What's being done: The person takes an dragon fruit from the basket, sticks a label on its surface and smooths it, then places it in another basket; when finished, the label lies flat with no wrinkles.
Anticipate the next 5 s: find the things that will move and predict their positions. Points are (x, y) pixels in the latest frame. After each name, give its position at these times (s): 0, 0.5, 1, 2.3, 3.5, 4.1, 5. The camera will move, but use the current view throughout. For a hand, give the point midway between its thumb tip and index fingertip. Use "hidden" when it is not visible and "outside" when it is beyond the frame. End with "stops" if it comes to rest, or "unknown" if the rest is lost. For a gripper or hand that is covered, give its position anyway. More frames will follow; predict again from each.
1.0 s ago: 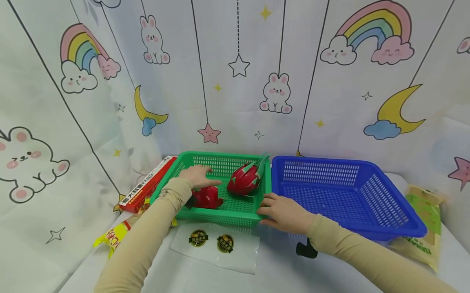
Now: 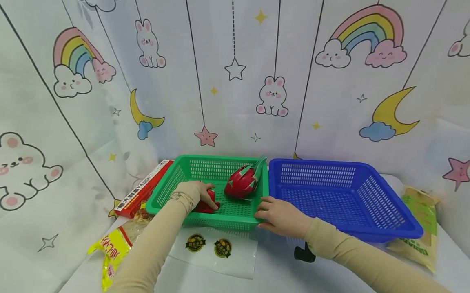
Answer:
red dragon fruit: (206, 201) (207, 200) (207, 199) (211, 198) (221, 235) (230, 265) outside
left hand: (217, 196) (216, 199) (218, 193) (223, 188) (234, 218) (242, 248) outside
right hand: (258, 225) (258, 225) (258, 225) (258, 226) (258, 226) (258, 225) (285, 241)

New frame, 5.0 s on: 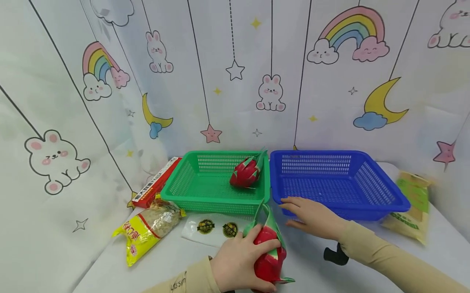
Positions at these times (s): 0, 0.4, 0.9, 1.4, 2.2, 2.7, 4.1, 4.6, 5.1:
red dragon fruit: (268, 254) (280, 262) (279, 250) (280, 243) (271, 239) (274, 240) stops
left hand: (281, 267) (294, 277) (291, 255) (288, 237) (258, 221) (223, 222) (218, 234) (218, 227) (215, 222)
right hand: (285, 217) (300, 236) (295, 251) (288, 243) (278, 238) (282, 237) stops

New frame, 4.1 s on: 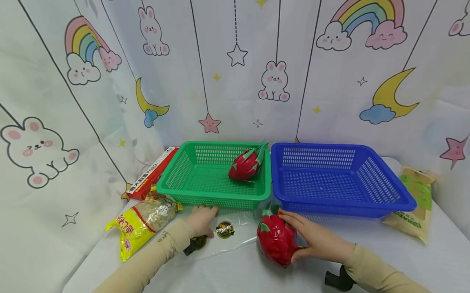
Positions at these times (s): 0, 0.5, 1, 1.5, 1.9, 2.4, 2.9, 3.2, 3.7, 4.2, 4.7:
white sticker backing sheet: (217, 234) (216, 235) (216, 233) (215, 230) (216, 228) (219, 223) (224, 217) (226, 221) (232, 223) (235, 223) (239, 228)
round black and gold label: (225, 230) (224, 229) (222, 228) (220, 225) (221, 223) (226, 218) (231, 211) (238, 210) (243, 212) (248, 211) (253, 213)
left hand: (216, 229) (216, 222) (213, 218) (211, 215) (213, 214) (217, 208) (220, 205) (227, 208) (236, 211) (241, 211) (246, 211)
right hand: (285, 236) (285, 237) (287, 237) (287, 238) (287, 238) (281, 230) (273, 218) (269, 215) (260, 215) (256, 214) (256, 211)

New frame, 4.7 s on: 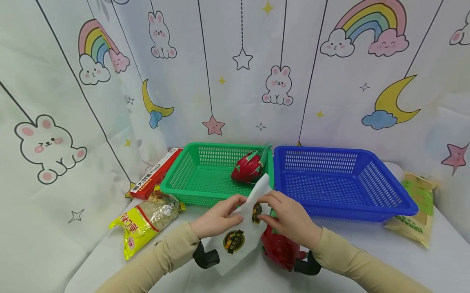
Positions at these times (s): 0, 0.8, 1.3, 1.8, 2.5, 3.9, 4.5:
white sticker backing sheet: (243, 227) (242, 225) (241, 222) (239, 219) (232, 232) (222, 246) (219, 241)
round black and gold label: (257, 213) (254, 215) (252, 215) (254, 216) (258, 224) stops
left hand: (250, 211) (248, 208) (245, 205) (239, 203) (231, 221) (217, 230) (214, 223)
right hand: (260, 211) (264, 217) (265, 222) (266, 224) (271, 225) stops

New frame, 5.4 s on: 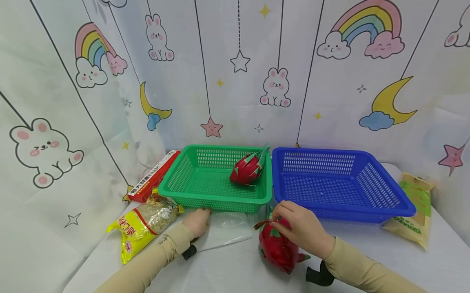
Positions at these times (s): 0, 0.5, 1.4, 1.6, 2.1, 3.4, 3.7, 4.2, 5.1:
red dragon fruit: (279, 246) (279, 246) (279, 246) (279, 246) (279, 246) (276, 244) (273, 241) stops
round black and gold label: (261, 224) (261, 223) (263, 224) (264, 223) (275, 217) (284, 257) (277, 249) stops
left hand: (210, 219) (212, 222) (222, 223) (221, 222) (237, 220) (274, 238) (269, 233) stops
right hand: (274, 226) (275, 226) (277, 225) (278, 225) (285, 220) (289, 247) (284, 242) (281, 240) (279, 239)

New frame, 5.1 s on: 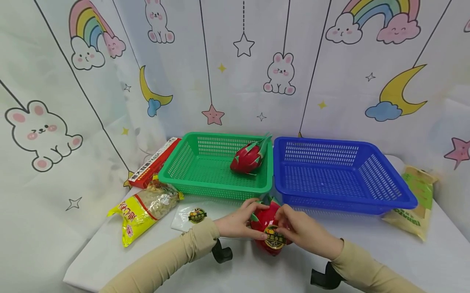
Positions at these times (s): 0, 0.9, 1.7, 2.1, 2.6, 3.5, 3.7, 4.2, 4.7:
right hand: (278, 227) (270, 217) (274, 218) (272, 224) (274, 226) (271, 222) (272, 222) (274, 219) (275, 223)

